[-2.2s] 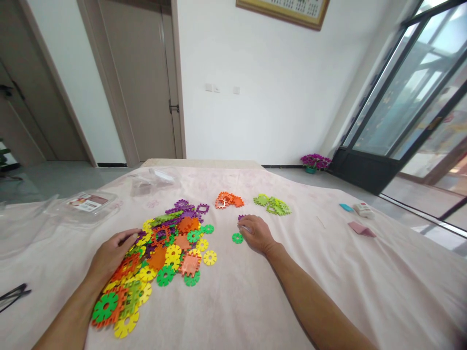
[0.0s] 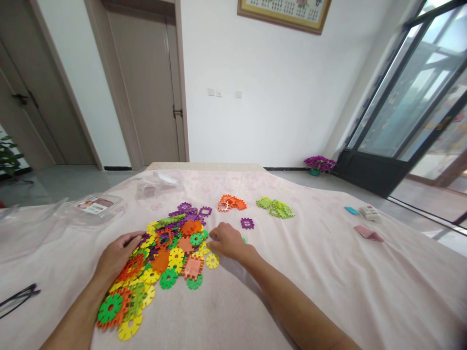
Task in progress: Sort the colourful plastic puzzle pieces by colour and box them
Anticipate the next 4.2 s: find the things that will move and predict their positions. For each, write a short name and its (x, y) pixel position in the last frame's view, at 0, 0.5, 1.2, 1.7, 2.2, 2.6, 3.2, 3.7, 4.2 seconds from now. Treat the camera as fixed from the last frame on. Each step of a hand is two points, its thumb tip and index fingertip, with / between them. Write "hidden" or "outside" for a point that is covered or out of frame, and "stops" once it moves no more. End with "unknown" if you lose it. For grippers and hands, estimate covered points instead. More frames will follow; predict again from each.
yellow round puzzle piece: (204, 249) (205, 248) (236, 236) (235, 234) (233, 232) (225, 230) (232, 229) stops
green round puzzle piece: (196, 239) (196, 239) (196, 239) (196, 239) (196, 239) (196, 239) (197, 239) (232, 237) (241, 243)
right hand: (210, 245)/(213, 243) (206, 253)/(209, 246) (240, 229)/(236, 230) (230, 237)/(228, 233) (236, 228)/(232, 226) (222, 232)/(218, 228) (201, 239)/(196, 238) (234, 232)/(229, 233) (200, 263)/(204, 253)

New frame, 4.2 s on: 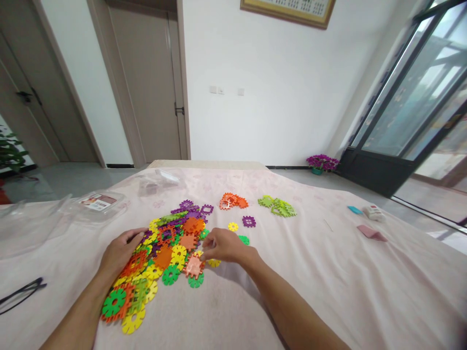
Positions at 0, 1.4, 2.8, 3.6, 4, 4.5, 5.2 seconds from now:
orange square puzzle piece: (194, 264) (247, 218) (260, 221) stops
orange square puzzle piece: (195, 226) (195, 226) (201, 229) (263, 212) (258, 218) stops
orange square puzzle piece: (188, 241) (188, 241) (188, 241) (188, 241) (188, 241) (186, 241) (237, 217)
right hand: (202, 260)/(206, 250) (248, 224)/(244, 219) (210, 237)/(204, 238) (264, 214)/(260, 208) (218, 237)/(208, 235) (201, 257)/(190, 256) (241, 215)/(239, 208)

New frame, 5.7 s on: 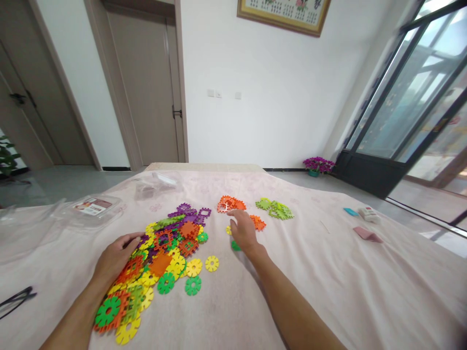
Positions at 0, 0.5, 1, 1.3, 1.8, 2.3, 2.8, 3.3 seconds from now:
orange square puzzle piece: (233, 218) (247, 223) stops
orange square puzzle piece: (188, 229) (186, 228) (193, 229) (197, 229) (248, 219) (244, 216) stops
right hand: (234, 222)/(228, 215) (195, 244)/(188, 232) (187, 249)/(184, 238) (199, 234)/(193, 232) (254, 211)/(251, 207) (259, 232)/(259, 215) (254, 226)/(257, 210) (256, 224)/(258, 206)

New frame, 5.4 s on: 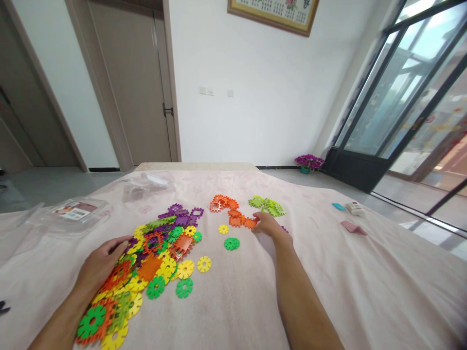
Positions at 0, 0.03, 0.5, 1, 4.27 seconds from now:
orange square puzzle piece: (250, 224) (249, 223) (233, 222) hidden hidden
right hand: (257, 230)/(254, 216) (255, 229)/(253, 215) (237, 224)/(234, 221) (225, 223)/(220, 225) (215, 232)/(223, 225)

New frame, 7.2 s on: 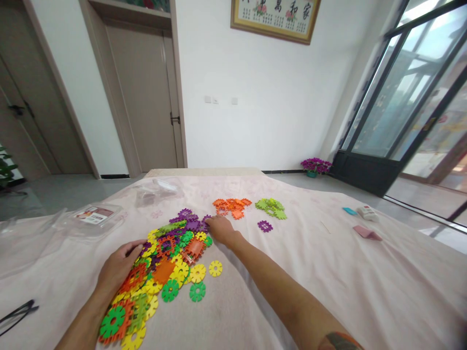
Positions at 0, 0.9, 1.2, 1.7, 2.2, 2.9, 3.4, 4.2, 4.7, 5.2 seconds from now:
orange square frame piece: (195, 249) (195, 249) (195, 249) (195, 249) (195, 249) (196, 254) (196, 254) (235, 218) stops
purple square frame piece: (207, 220) (258, 224) stops
purple square frame piece: (201, 227) (201, 227) (202, 229) (205, 230) (252, 220) (262, 225) stops
right hand: (211, 226)/(206, 226) (236, 227)/(233, 223) (202, 234)/(203, 228) (210, 229)/(209, 233) (261, 215)/(257, 215) (197, 260)/(191, 248) (199, 254)/(193, 248) (236, 225)/(230, 216) (205, 252)/(201, 247) (192, 273)/(188, 248)

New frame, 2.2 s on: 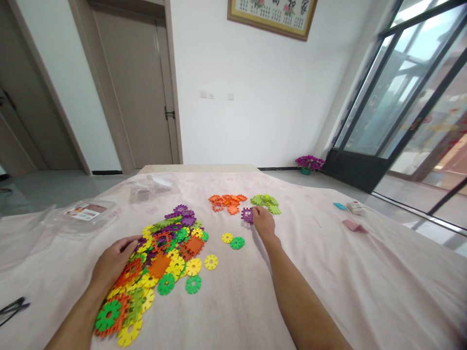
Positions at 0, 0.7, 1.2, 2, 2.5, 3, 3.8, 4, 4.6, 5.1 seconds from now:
orange square frame piece: (193, 246) (192, 248) (192, 248) (231, 213) (230, 210) (230, 210) (230, 210) (230, 210) hidden hidden
orange square frame piece: (187, 252) (187, 252) (187, 252) (187, 252) (187, 252) (191, 254) (233, 226) (236, 224) (235, 215) (230, 211)
purple square frame piece: (247, 215) (256, 220) stops
right hand: (256, 210)/(252, 211) (193, 254)/(187, 243) (195, 249)/(189, 243) (232, 220)/(226, 211) (201, 246)/(196, 242) (188, 267)/(184, 243) (233, 217)/(236, 224) (237, 219)/(239, 224) (231, 216)/(230, 212) (198, 247)/(192, 237)

